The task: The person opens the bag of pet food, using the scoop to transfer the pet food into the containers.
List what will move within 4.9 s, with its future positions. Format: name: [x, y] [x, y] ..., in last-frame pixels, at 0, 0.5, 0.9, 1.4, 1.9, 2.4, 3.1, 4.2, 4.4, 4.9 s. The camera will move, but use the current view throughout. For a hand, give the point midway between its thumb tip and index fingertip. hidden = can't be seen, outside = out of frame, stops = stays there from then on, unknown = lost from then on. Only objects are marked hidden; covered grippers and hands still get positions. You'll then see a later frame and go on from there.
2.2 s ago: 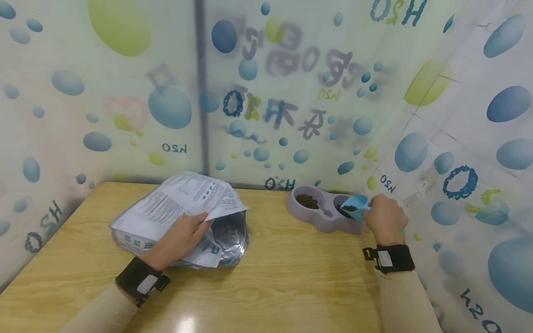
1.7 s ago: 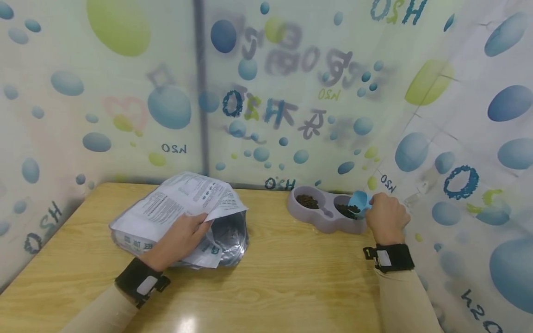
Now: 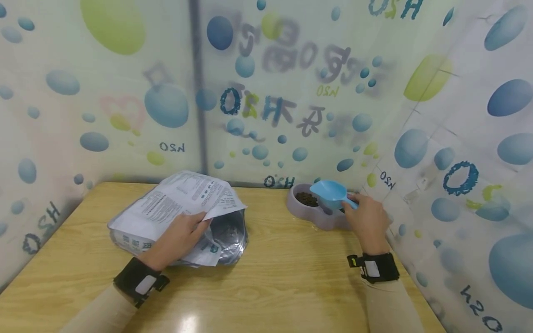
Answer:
blue plastic scoop: [331, 194] [319, 196] [312, 197] [285, 214] [255, 233] [247, 239] [239, 239] [231, 229] [228, 226] [224, 223]
right hand: [342, 200] [330, 201] [326, 202] [299, 217] [271, 234] [259, 239] [248, 240] [237, 231] [234, 229] [229, 226]

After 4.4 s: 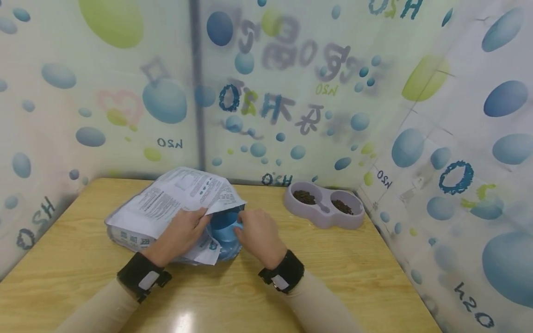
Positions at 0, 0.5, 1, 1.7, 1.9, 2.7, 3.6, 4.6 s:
blue plastic scoop: [226, 223] [221, 220] [219, 219] [223, 221] [223, 221] [228, 222] [233, 226] [243, 227]
right hand: [232, 227] [227, 223] [222, 221] [228, 227] [229, 227] [240, 227] [248, 229] [260, 229]

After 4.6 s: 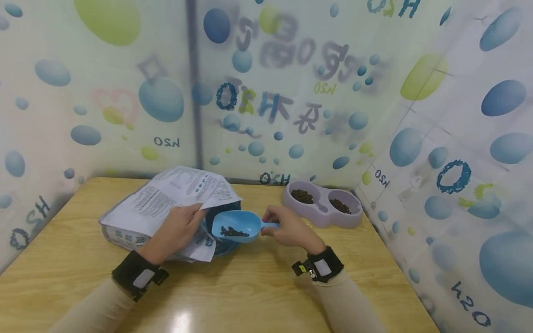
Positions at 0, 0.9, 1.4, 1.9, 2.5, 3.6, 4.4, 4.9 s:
blue plastic scoop: [240, 227] [254, 219] [275, 210] [299, 197] [337, 192] [353, 200] stops
right hand: [257, 229] [271, 222] [290, 216] [311, 206] [346, 201] [364, 205] [365, 203] [363, 198]

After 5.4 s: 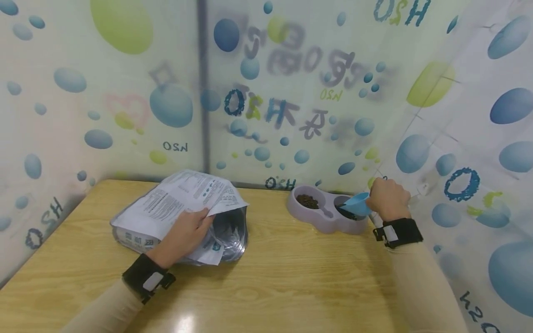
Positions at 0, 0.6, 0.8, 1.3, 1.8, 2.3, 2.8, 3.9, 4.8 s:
blue plastic scoop: [358, 204] [360, 205] [360, 204] [355, 198] [331, 194] [313, 197] [294, 204] [284, 213] [284, 213]
right hand: [371, 201] [371, 199] [371, 199] [371, 202] [341, 202] [323, 206] [304, 213] [294, 226] [295, 225]

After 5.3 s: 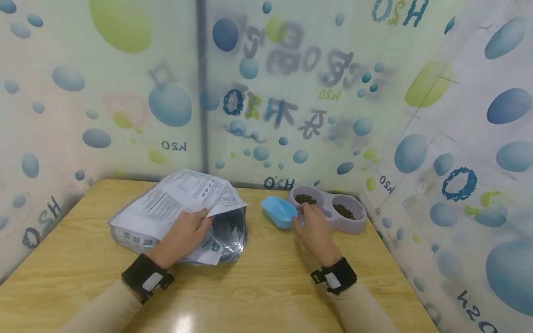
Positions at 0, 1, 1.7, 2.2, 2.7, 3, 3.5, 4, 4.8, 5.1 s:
teal and white pet food bag: [181, 216] [181, 216] [180, 217] [181, 217] [188, 216] [190, 216] [197, 218] [203, 214] [206, 206] [209, 204]
left hand: [210, 212] [210, 211] [210, 212] [211, 212] [215, 212] [222, 208] [234, 229] [231, 238] [221, 220] [218, 216]
right hand: [290, 215] [242, 229] [237, 236] [237, 234] [241, 227] [240, 223] [246, 218] [250, 211] [273, 181] [267, 176]

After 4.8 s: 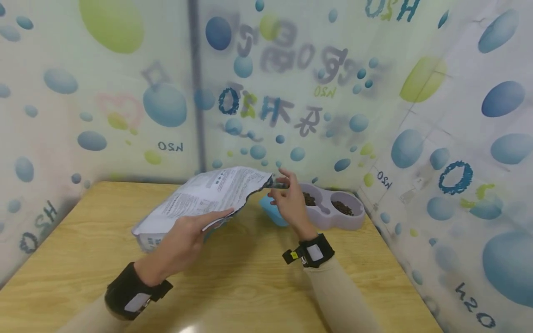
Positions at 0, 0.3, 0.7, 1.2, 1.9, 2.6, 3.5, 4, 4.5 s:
teal and white pet food bag: [203, 205] [206, 204] [206, 203] [212, 201] [213, 202] [219, 205] [224, 206] stops
left hand: [219, 220] [215, 215] [201, 205] [173, 183] [160, 164] [169, 158] [171, 157] [179, 158] [181, 159]
right hand: [270, 179] [264, 174] [267, 173] [266, 167] [269, 167] [274, 166] [278, 170] [265, 170] [269, 173]

